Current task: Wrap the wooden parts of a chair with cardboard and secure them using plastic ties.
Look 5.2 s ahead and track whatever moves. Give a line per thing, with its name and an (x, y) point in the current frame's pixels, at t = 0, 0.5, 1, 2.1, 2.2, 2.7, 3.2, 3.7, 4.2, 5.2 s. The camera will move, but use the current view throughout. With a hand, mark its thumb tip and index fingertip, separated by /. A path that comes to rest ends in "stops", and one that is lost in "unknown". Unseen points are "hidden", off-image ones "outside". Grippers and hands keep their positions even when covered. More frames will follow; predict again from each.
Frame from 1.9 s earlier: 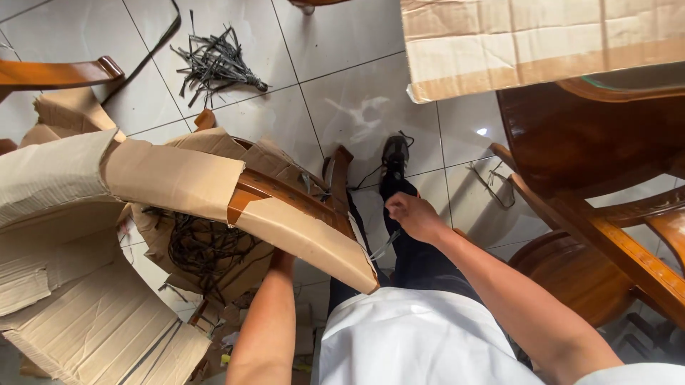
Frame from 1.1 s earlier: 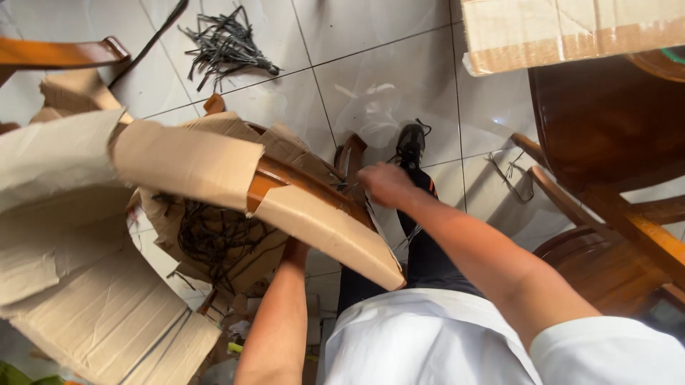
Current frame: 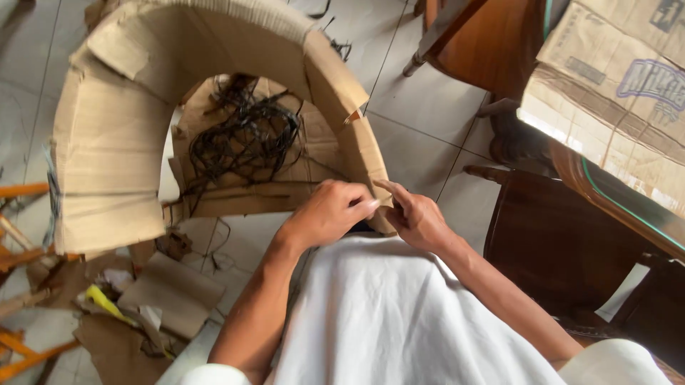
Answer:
dark gray plastic tie: (377, 203) (368, 196) (357, 196) (338, 194) (345, 194) (358, 194) (351, 194) (350, 202) (351, 198) (348, 194)
left hand: (372, 206)/(367, 218) (339, 182)/(343, 174) (334, 193)/(339, 194) (360, 197)/(363, 208) (359, 197)/(361, 209) (349, 184)/(351, 205) (346, 184)/(352, 202) (326, 188)/(321, 183) (360, 203)/(355, 206) (313, 191)/(326, 208)
right hand: (390, 214)/(388, 192) (388, 191)/(386, 203) (377, 185)/(367, 178) (327, 191)/(324, 171) (335, 201)/(335, 168) (379, 200)/(379, 186) (362, 199)/(350, 178) (358, 202)/(364, 200) (361, 198)/(365, 196) (352, 180)/(364, 197)

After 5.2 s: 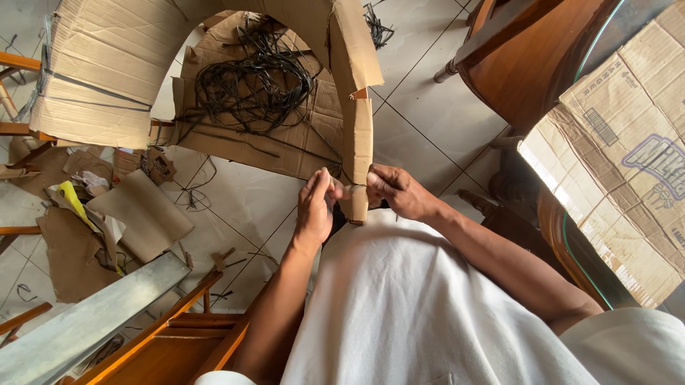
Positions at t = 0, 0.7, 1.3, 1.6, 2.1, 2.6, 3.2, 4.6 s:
dark gray plastic tie: (358, 186) (353, 181) (353, 178) (355, 177) (368, 176) (362, 171) stops
left hand: (323, 171)/(330, 192) (323, 146)/(331, 161) (347, 178)/(343, 178) (351, 173)/(357, 176) (365, 169)/(367, 175) (366, 175)/(367, 187) (357, 170)/(363, 181) (353, 178)/(356, 174)
right hand: (368, 175)/(372, 195) (370, 193)/(363, 184) (361, 189)/(360, 185) (368, 179)/(365, 177) (386, 163)/(384, 162) (365, 141)/(361, 111) (370, 183)/(361, 157) (365, 179)/(363, 178)

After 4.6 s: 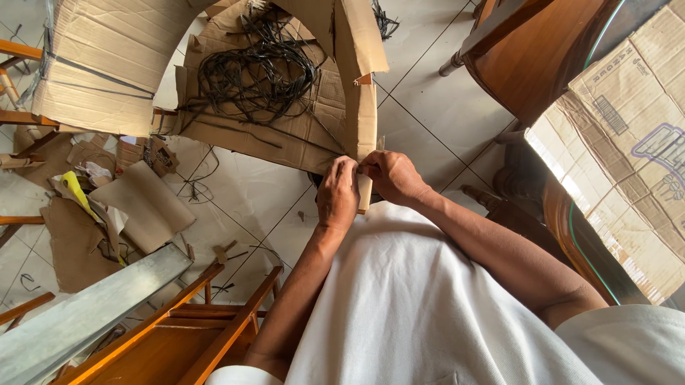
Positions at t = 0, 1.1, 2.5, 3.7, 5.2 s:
dark gray plastic tie: (362, 168) (359, 158) (348, 185) stops
dark gray plastic tie: hidden hidden hidden (248, 73) (211, 104)
left hand: (354, 169)/(357, 166) (357, 191)/(354, 196) (322, 173)/(324, 174) (232, 65)/(231, 73) (141, 113)/(148, 115)
right hand: (367, 171)/(364, 170) (361, 120)/(365, 115) (374, 137)/(399, 113) (373, 144)/(397, 126) (257, 124)/(255, 127)

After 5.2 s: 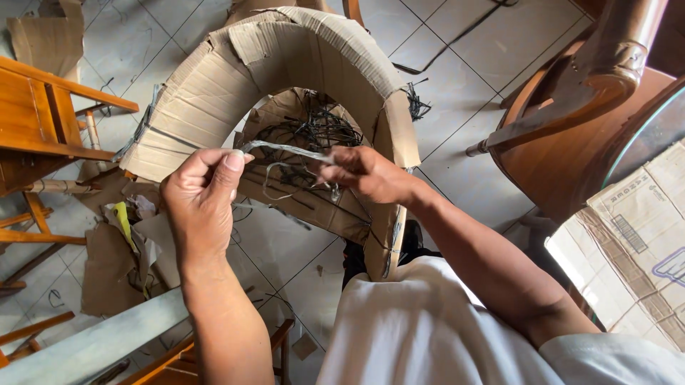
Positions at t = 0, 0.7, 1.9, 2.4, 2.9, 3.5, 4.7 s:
dark gray plastic tie: (291, 151) (389, 192) (358, 195) (352, 202) (356, 204) (369, 202) (436, 207)
left hand: (238, 155)/(241, 156) (380, 216)/(386, 228) (197, 227)/(209, 230) (170, 239)/(183, 244) (161, 225)/(183, 240) (353, 193)/(356, 199) (358, 198)/(361, 204)
right hand: (325, 171)/(320, 173) (405, 118)/(400, 130) (491, 131)/(481, 140) (475, 132)/(458, 136) (480, 137)/(472, 137) (382, 212)/(372, 211) (458, 205)/(454, 205)

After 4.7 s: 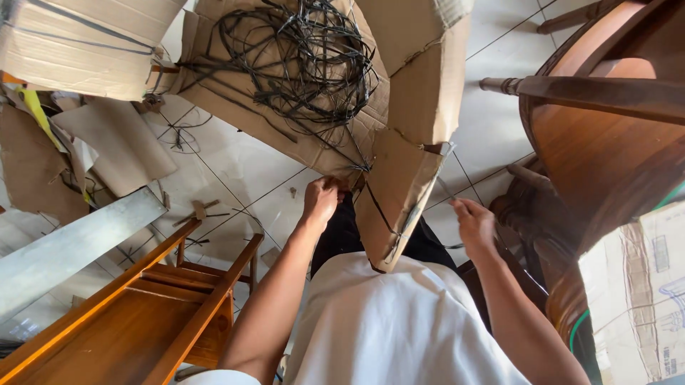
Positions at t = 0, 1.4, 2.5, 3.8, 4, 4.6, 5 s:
dark gray plastic tie: (433, 203) (356, 158) (386, 187) (384, 205) stops
left hand: (341, 179)/(345, 184) (283, 143)/(289, 150) (376, 174)/(376, 168) (379, 216)/(386, 214) (368, 199)/(379, 196) (391, 211)/(387, 214) (387, 206)/(380, 213)
right hand: (458, 203)/(453, 201) (455, 192)/(448, 202) (406, 194)/(409, 194) (387, 213)/(391, 214) (400, 205)/(403, 210) (390, 208)/(392, 211) (406, 204)/(405, 202)

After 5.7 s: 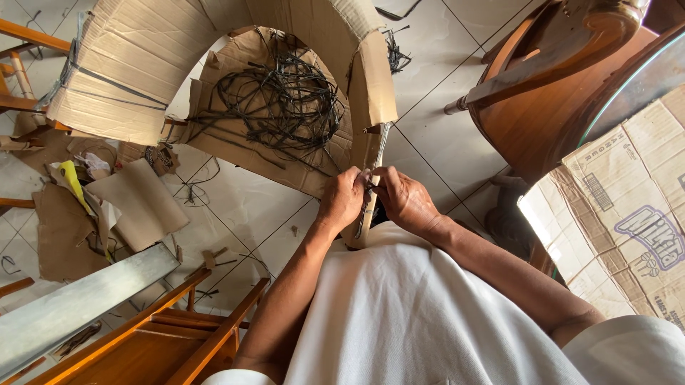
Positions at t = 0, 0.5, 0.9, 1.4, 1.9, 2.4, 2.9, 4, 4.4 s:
dark gray plastic tie: (369, 183) (368, 187) (372, 187) (383, 182) (381, 176) stops
left hand: (367, 173)/(367, 188) (360, 166)/(357, 165) (359, 192)/(363, 197) (366, 177)/(370, 179) (383, 182)/(381, 184) (377, 172)/(377, 180) (373, 174)/(366, 162) (372, 182)/(376, 178) (372, 182)/(374, 181)
right hand: (374, 189)/(376, 173) (377, 188)/(380, 188) (385, 186)/(394, 186) (416, 187)/(421, 188) (386, 166)/(388, 169) (390, 178)/(389, 178) (384, 179)/(386, 174) (381, 181)/(383, 178) (383, 181)/(383, 179)

